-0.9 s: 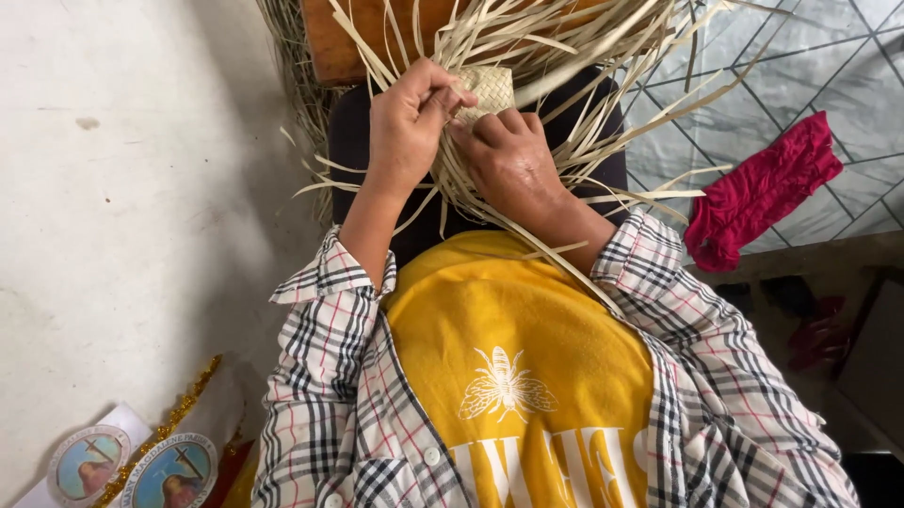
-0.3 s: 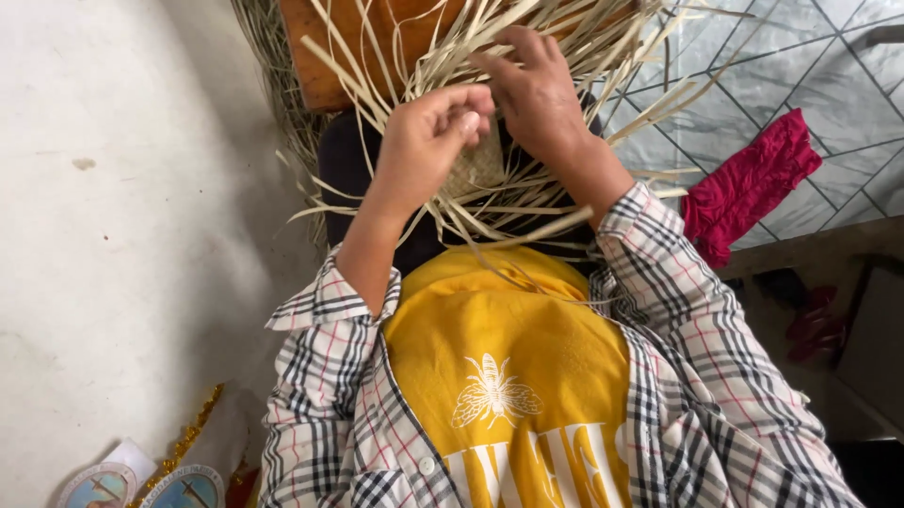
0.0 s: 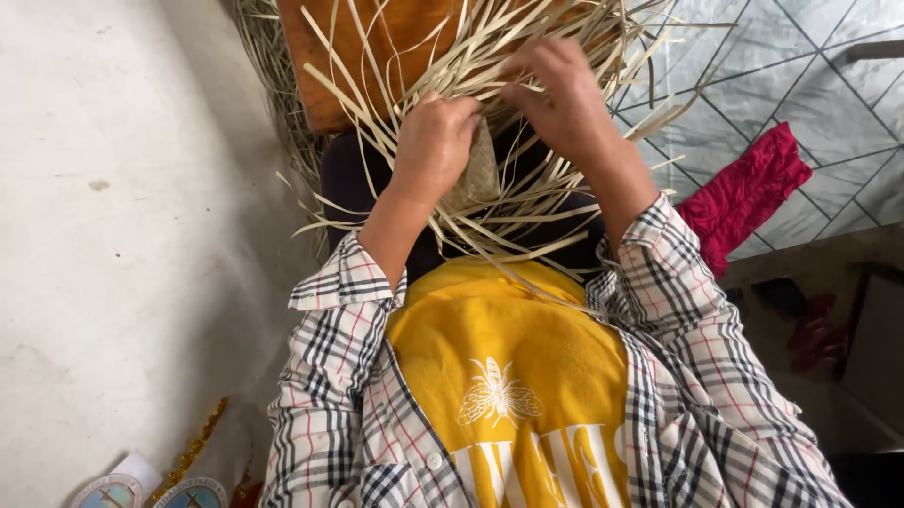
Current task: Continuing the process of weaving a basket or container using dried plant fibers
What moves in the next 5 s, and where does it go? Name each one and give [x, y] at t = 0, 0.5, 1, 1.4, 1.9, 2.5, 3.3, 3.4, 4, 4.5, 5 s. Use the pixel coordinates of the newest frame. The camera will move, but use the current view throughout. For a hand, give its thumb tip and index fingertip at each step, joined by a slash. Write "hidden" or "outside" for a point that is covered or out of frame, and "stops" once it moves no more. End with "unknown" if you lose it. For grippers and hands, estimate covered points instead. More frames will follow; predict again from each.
partly woven straw basket with loose fiber strands: [470, 155] [463, 168] [454, 171] [453, 178] [452, 182] [457, 176] [457, 177] [458, 177] [456, 176] [455, 175] [448, 173]
left hand: [474, 120]/[479, 121] [455, 156]/[455, 144] [461, 165]/[455, 162] [453, 161]/[453, 163] [451, 167]/[453, 167] [450, 158]/[443, 151] [452, 169]/[451, 158] [452, 168]/[449, 154] [452, 164]/[446, 161] [441, 162]/[442, 152] [401, 192]/[397, 186]
right hand: [505, 88]/[508, 85] [472, 113]/[485, 122] [470, 140]/[470, 148] [456, 168]/[459, 157] [460, 167]/[467, 170] [461, 159]/[462, 148] [465, 164]/[469, 160] [469, 159]/[471, 155] [459, 157]/[460, 146] [481, 144]/[479, 139] [445, 147]/[434, 124]

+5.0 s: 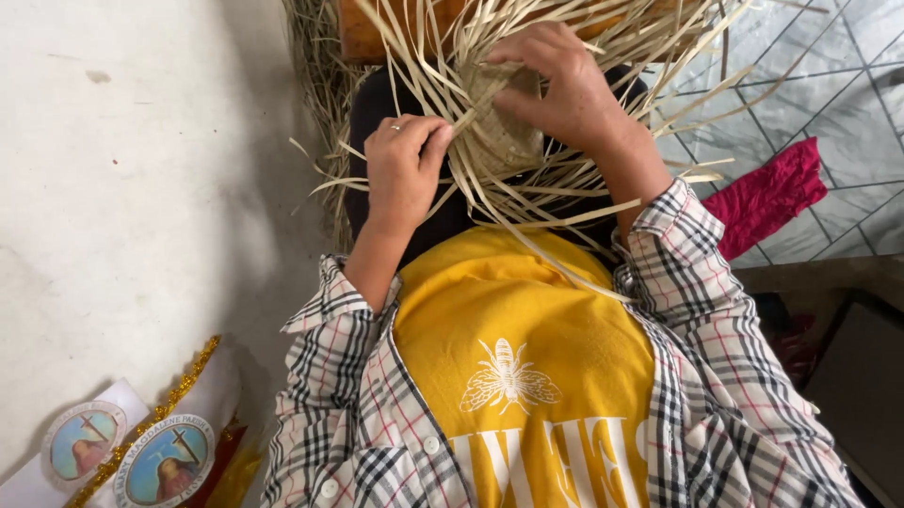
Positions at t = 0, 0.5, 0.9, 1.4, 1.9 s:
partly woven straw basket with loose fiber strands: [503, 120] [503, 119] [505, 129] [531, 127] [543, 126]
left hand: [448, 134]/[445, 127] [464, 142]/[457, 138] [469, 150]/[465, 145] [494, 149]/[487, 174] [473, 162]/[470, 167]
right hand: [502, 90]/[496, 61] [485, 49]/[489, 54] [466, 79]/[446, 90] [537, 91]/[513, 88] [555, 98]/[527, 87]

